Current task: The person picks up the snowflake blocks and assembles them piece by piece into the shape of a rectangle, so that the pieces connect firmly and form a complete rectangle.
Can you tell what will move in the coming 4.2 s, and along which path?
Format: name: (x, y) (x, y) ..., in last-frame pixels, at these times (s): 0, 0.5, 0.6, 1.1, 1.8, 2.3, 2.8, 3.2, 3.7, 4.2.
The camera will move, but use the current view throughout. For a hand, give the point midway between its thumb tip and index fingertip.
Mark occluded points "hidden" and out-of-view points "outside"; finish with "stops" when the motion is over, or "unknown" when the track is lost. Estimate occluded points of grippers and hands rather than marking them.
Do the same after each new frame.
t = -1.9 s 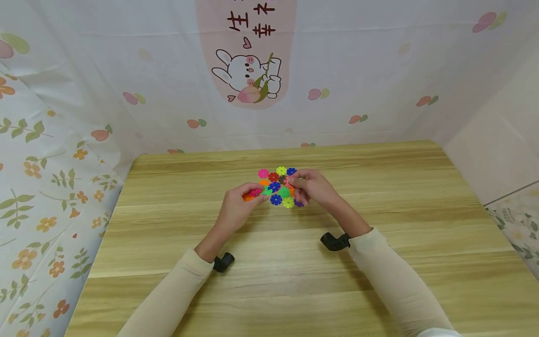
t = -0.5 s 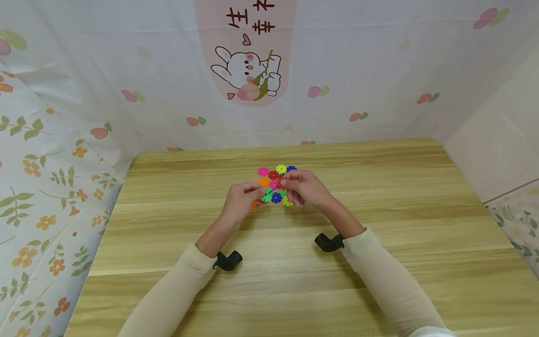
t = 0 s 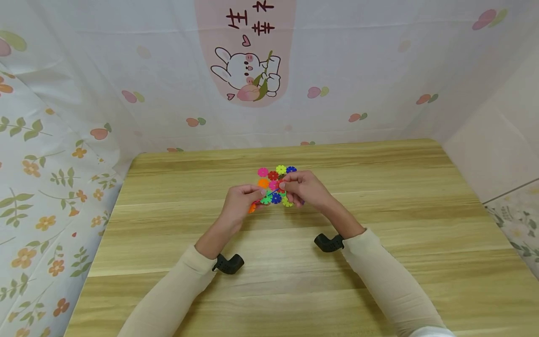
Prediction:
red snowflake block: (280, 186) (279, 186) (279, 185) (273, 186) (269, 188) (269, 188) (269, 188) (270, 189) (275, 189) (276, 187)
left hand: (268, 192) (268, 192) (268, 192) (262, 193) (259, 195) (258, 196) (259, 197) (259, 196) (262, 196) (263, 195)
right hand: (283, 188) (283, 188) (283, 187) (297, 172) (309, 172) (310, 184) (309, 189) (311, 192) (307, 187) (303, 185)

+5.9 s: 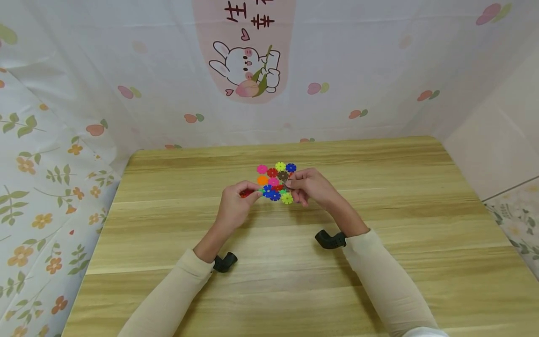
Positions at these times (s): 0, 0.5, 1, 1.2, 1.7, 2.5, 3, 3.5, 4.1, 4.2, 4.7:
chain of multicolored snowflake blocks: (260, 192) (260, 192) (264, 195) (264, 197) (269, 207) (262, 207) (263, 207) (264, 207) (265, 206) (266, 206) (262, 207)
red snowflake block: (277, 188) (277, 189) (281, 186) (281, 185) (279, 189) (270, 187) (268, 188) stops
brown snowflake block: (286, 184) (285, 185) (288, 181) (287, 181) (282, 178) (272, 178) (269, 179) (267, 178) (262, 177) (260, 177) (266, 178)
right hand: (290, 188) (289, 189) (292, 186) (292, 185) (287, 184) (297, 186) (300, 194) (301, 198) (303, 202) (303, 201) (301, 195)

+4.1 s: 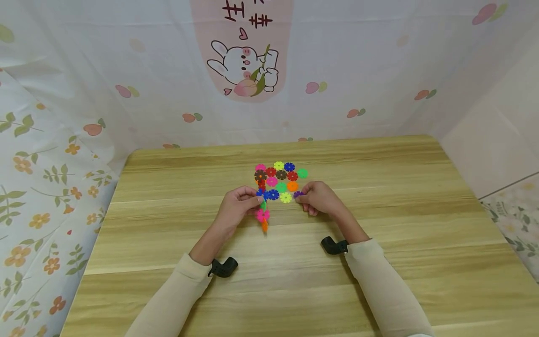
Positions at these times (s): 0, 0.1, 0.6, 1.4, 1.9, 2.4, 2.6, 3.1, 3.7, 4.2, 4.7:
red snowflake block: (261, 185) (260, 185) (263, 186) (264, 190) (267, 191) (267, 193) (267, 192) (268, 195) (269, 196) (271, 197) (267, 199)
brown snowflake block: (260, 176) (259, 176) (264, 177) (268, 183) (272, 183) (273, 185) (273, 185) (274, 188) (274, 187) (273, 188) (266, 187)
purple snowflake block: (298, 195) (298, 194) (297, 189) (294, 179) (289, 177) (283, 176) (281, 176) (280, 179) (280, 178) (276, 177) (272, 180)
left hand: (264, 198) (265, 199) (263, 192) (267, 193) (268, 193) (269, 194) (270, 194) (270, 196) (274, 195) (273, 190) (271, 184)
right hand: (302, 201) (301, 200) (299, 194) (297, 184) (292, 181) (286, 179) (285, 179) (286, 184) (285, 184) (282, 184) (277, 185)

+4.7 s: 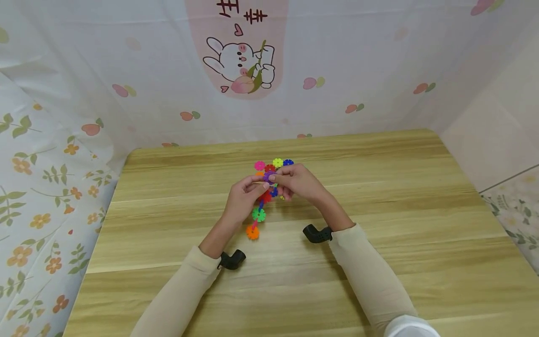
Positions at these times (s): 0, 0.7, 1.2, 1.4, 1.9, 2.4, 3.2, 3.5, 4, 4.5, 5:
purple snowflake block: (269, 177) (254, 173) (250, 174) (251, 175) (251, 177) (252, 178) (256, 180) (256, 181) (257, 184) stops
green snowflake block: (300, 170) (300, 170) (300, 170) (300, 170) (302, 170) (304, 171) (304, 174) (299, 175) (287, 178) (277, 181) (272, 183)
left hand: (270, 181) (257, 177) (256, 178) (255, 179) (256, 181) (257, 183) (259, 183) (261, 183) stops
right hand: (275, 182) (300, 164) (306, 162) (304, 164) (303, 168) (306, 174) (306, 176) (301, 177) (289, 179) (280, 184) (276, 187)

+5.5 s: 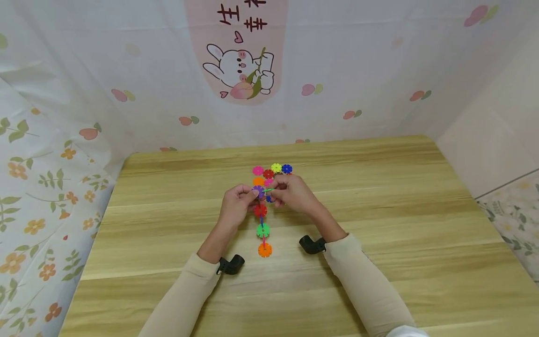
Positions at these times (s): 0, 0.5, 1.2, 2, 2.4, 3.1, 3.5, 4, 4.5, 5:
green snowflake block: (269, 190) (267, 192) (263, 192) (260, 194) stops
yellow snowflake block: (282, 199) (282, 199) (282, 199) (282, 199) (282, 199) (282, 197) (275, 191) (270, 193) (267, 194) (265, 194)
right hand: (274, 194) (270, 196) (280, 187) (285, 198) (287, 201) (287, 199) (279, 194) (273, 195) (270, 196) (269, 196)

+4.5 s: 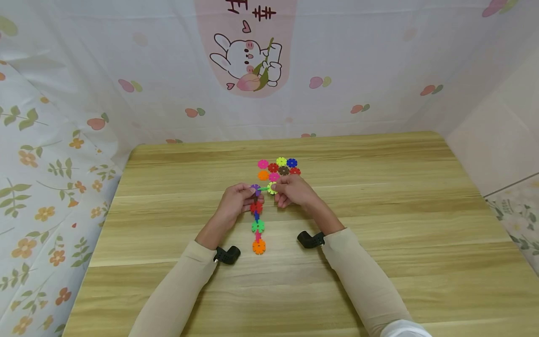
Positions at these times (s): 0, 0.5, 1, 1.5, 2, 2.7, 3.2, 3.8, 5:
right hand: (275, 191) (274, 190) (283, 180) (294, 171) (299, 174) (299, 183) (299, 184) (300, 188) (286, 190)

